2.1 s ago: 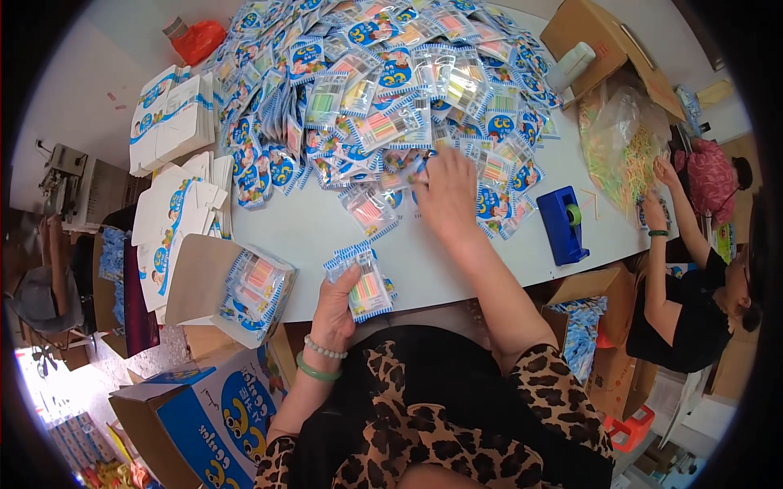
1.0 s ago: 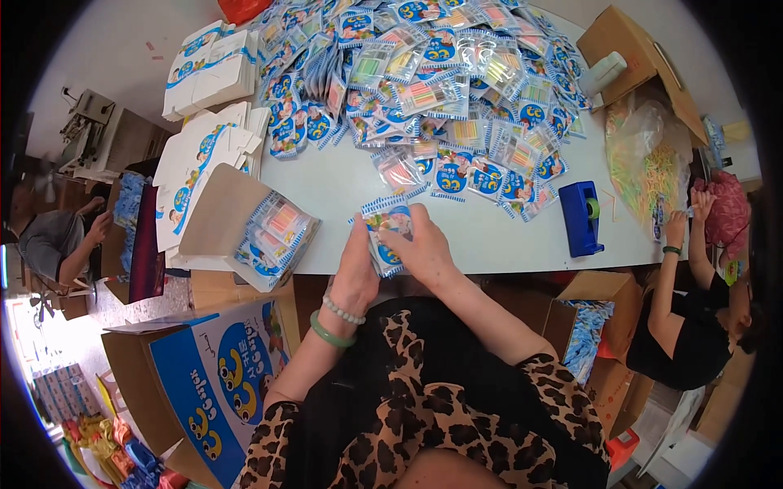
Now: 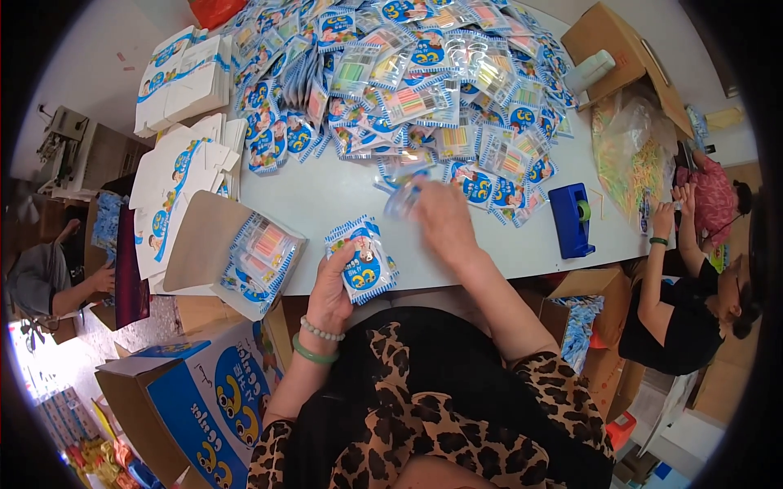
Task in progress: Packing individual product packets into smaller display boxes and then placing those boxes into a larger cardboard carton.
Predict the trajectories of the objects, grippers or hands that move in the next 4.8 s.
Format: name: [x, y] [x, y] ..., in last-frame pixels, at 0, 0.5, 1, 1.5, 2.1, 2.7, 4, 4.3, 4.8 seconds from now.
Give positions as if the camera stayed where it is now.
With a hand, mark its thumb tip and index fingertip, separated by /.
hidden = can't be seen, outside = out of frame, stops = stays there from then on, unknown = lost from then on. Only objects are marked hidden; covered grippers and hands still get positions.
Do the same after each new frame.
stack of candy packets: [362, 259] [357, 264] [361, 261] [358, 257] [354, 264] [346, 266] [351, 269] stops
blue and clear candy packet: [405, 197] [401, 234] [413, 250] [366, 260] [359, 268] [351, 271] hidden hidden hidden
blue and clear candy packet: [470, 183] [470, 183] [470, 183] [470, 183] [421, 227] [412, 233] [396, 241] hidden hidden
blue and clear candy packet: [504, 193] [504, 193] [504, 193] [504, 193] [482, 235] [458, 242] [413, 217] [394, 236] hidden
blue and clear candy packet: [507, 153] [507, 153] [507, 153] [507, 153] [465, 209] [463, 197] [354, 272] stops
blue and clear candy packet: hidden [413, 157] [413, 157] [413, 157] [413, 157] [413, 157] [413, 157] [413, 157] [411, 178]
left hand: [353, 243]/[363, 235] [351, 248]/[355, 238] [357, 247]/[355, 236] [365, 250]/[364, 231] [344, 252]/[353, 238] [345, 257]/[349, 241] [351, 259]/[356, 242] stops
right hand: [426, 211]/[421, 196] [416, 238]/[428, 226] [415, 250]/[412, 226] [367, 267]/[375, 251] [418, 250]/[430, 222] [464, 210]/[478, 209] [420, 249]/[418, 237] [414, 238]/[405, 226] [418, 213]/[417, 175]

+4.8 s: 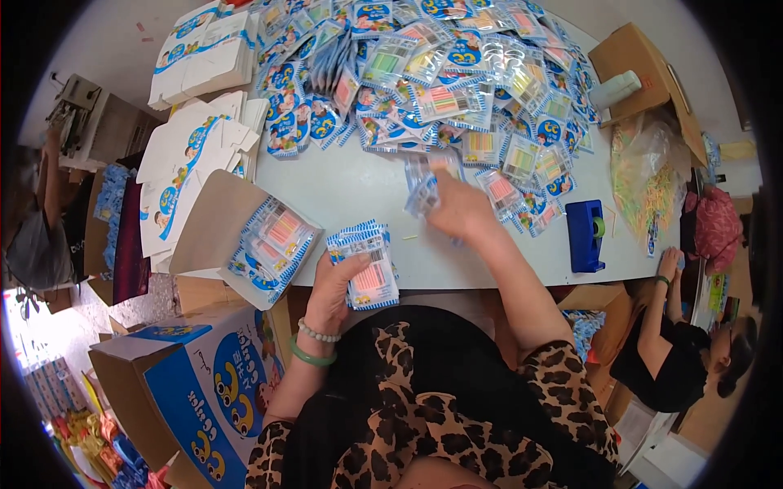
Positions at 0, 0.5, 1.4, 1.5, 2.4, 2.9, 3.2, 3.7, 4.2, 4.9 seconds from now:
white and blue display box: [254, 242] [254, 242] [254, 242] [254, 242] [266, 227] [322, 225] [319, 230] [313, 232] [321, 239] [330, 233]
stack of candy packets: [365, 265] [363, 265] [366, 247] [364, 244] [228, 271] [333, 241] [336, 244] [333, 244] [333, 241] [337, 239]
blue and clear candy packet: [368, 270] [366, 270] [369, 252] hidden hidden hidden hidden hidden hidden hidden
blue and clear candy packet: [431, 177] [408, 225] [453, 230] [412, 240] [234, 276] hidden hidden hidden hidden hidden
left hand: [366, 257]/[372, 238] [366, 254]/[369, 235] [364, 229]/[372, 221] [372, 226]/[374, 215] [227, 263]/[220, 237] [344, 235]/[305, 208] [339, 240]/[286, 212] [338, 230]/[282, 212] [333, 268]/[323, 243] [329, 269]/[326, 244]
right hand: [434, 213]/[436, 174] [427, 231]/[424, 212] [444, 234]/[434, 205] [419, 243]/[404, 211] [304, 220]/[310, 200] [385, 249]/[387, 235] [375, 259]/[379, 249] [374, 266]/[377, 246] [369, 280]/[353, 260] [370, 276]/[362, 265]

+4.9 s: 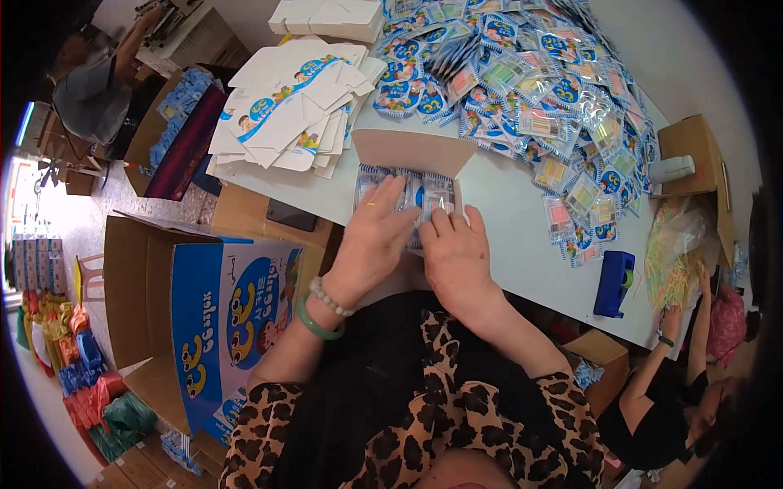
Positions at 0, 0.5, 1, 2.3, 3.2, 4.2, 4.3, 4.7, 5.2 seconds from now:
white and blue display box: [410, 196] [411, 197] [404, 192] [410, 205] [423, 214] [414, 201] [415, 202] [416, 195] [410, 197]
left hand: [402, 225]/[409, 201] [425, 232]/[437, 214] [433, 229]/[445, 211] [376, 191]/[369, 163] [398, 260]/[411, 207] [416, 240]/[425, 201] [413, 242]/[420, 203] [405, 223]/[419, 200] [397, 226]/[407, 192]
right hand: [434, 245]/[432, 232] [441, 258]/[439, 244] [465, 208]/[462, 190] [434, 196]/[435, 169] [464, 215]/[445, 195] [455, 225]/[435, 193] [456, 225]/[435, 192] [452, 221]/[434, 193] [431, 250]/[424, 200]

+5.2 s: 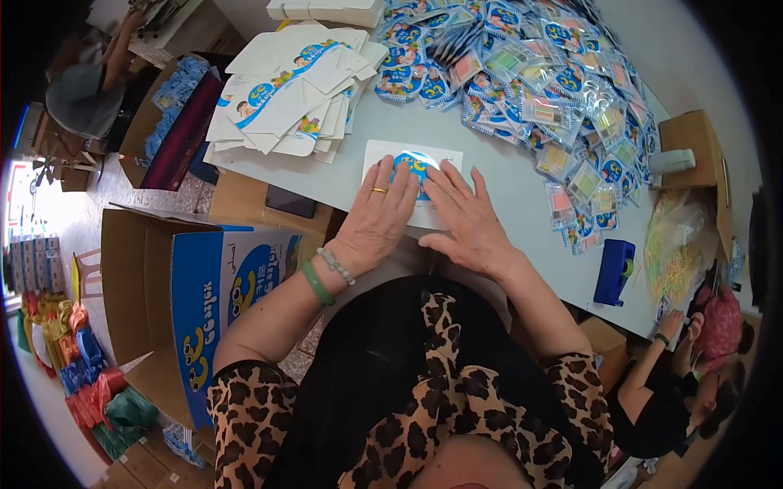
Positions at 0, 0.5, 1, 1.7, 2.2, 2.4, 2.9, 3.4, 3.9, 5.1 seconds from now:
white and blue display box: [414, 181] [412, 180] [410, 179] [412, 171] [410, 171] [414, 172] [412, 176] [402, 171] [405, 167] [406, 165]
strip of clear tape: hidden hidden hidden hidden hidden hidden hidden hidden [607, 290] [586, 305]
left hand: [400, 209]/[411, 175] [388, 204]/[403, 170] [402, 225]/[403, 169] [392, 210]/[401, 182] [385, 206]/[398, 180] [387, 212]/[403, 182] [390, 214]/[406, 197] [403, 203]/[407, 160] [407, 192]/[409, 157] [392, 194]/[403, 158]
right hand: [434, 234]/[428, 184] [433, 214]/[422, 179] [432, 224]/[425, 180] [430, 211]/[418, 188] [428, 213]/[417, 190] [431, 215]/[420, 191] [439, 220]/[428, 202] [491, 227]/[494, 212] [610, 290]/[606, 292] [600, 302]/[598, 304]

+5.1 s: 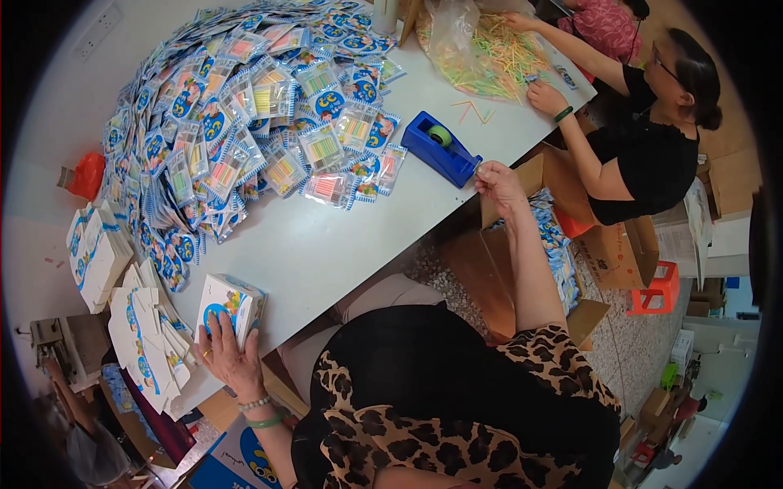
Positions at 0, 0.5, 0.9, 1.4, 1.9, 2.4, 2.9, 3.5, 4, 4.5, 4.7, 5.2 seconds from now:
white and blue display box: [230, 313] [235, 302] [233, 301] [235, 301] [237, 300] [232, 296] [198, 357] outside [262, 460] [273, 425] [270, 425] [281, 410]
strip of clear tape: [470, 186] [404, 248] [262, 309] [266, 311] hidden hidden hidden hidden hidden hidden hidden hidden
left hand: [248, 334]/[221, 315] [267, 311]/[237, 299] [266, 314]/[239, 306] [268, 316]/[247, 310] [273, 317]/[255, 304] [250, 286]/[215, 273] [209, 370]/[161, 323] outside/[211, 474] [268, 460]/[233, 453] [275, 417]/[248, 415] [273, 415]/[246, 415] [285, 397]/[264, 399]
right hand: [477, 167]/[477, 172] [403, 240]/[403, 241] [258, 305]/[264, 306] [262, 301]/[269, 302] [271, 300]/[278, 299] [281, 275]/[284, 272] [279, 264]/[283, 262] [288, 254]/[291, 251] [293, 248]/[295, 245] [297, 258]/[299, 256] [296, 256]/[298, 254] [288, 262]/[296, 254]

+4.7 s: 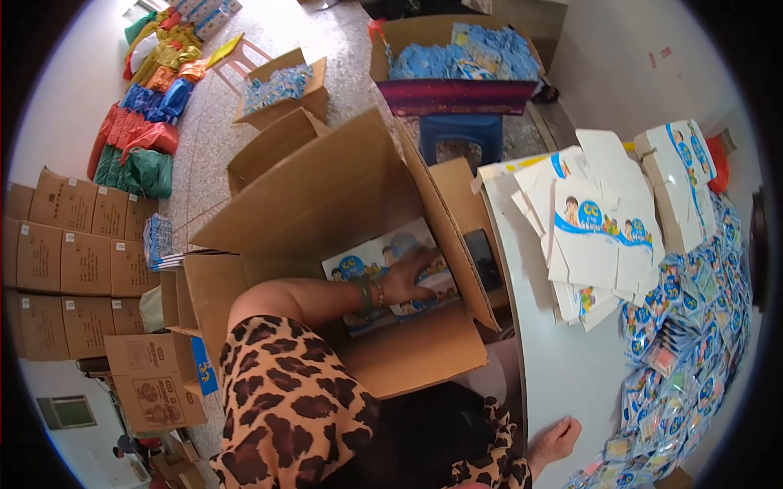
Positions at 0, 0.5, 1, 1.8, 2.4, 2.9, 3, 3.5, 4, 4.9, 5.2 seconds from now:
flat display box blank: [602, 222] [602, 222] [602, 222] [602, 221] [607, 219] [659, 232] [647, 223] [694, 267] [589, 402] [590, 413] [583, 409]
left hand: [429, 296]/[438, 252] [437, 305]/[443, 274] [421, 299]/[431, 262] [395, 417]/[439, 400] [443, 400]/[452, 388] [463, 389]/[472, 376] [466, 388]/[474, 375] [465, 390]/[471, 379] [552, 387]/[566, 389] [554, 407]/[566, 401] [525, 437]/[511, 438]
right hand: [568, 421]/[567, 420] [570, 417]/[568, 416] [564, 418]/[560, 419] [606, 258]/[624, 249] [602, 274]/[615, 271] [651, 284]/[647, 278] [642, 284]/[638, 279] [680, 323]/[680, 319] [585, 445]/[588, 428] [579, 449]/[592, 445] [586, 445]/[603, 440]

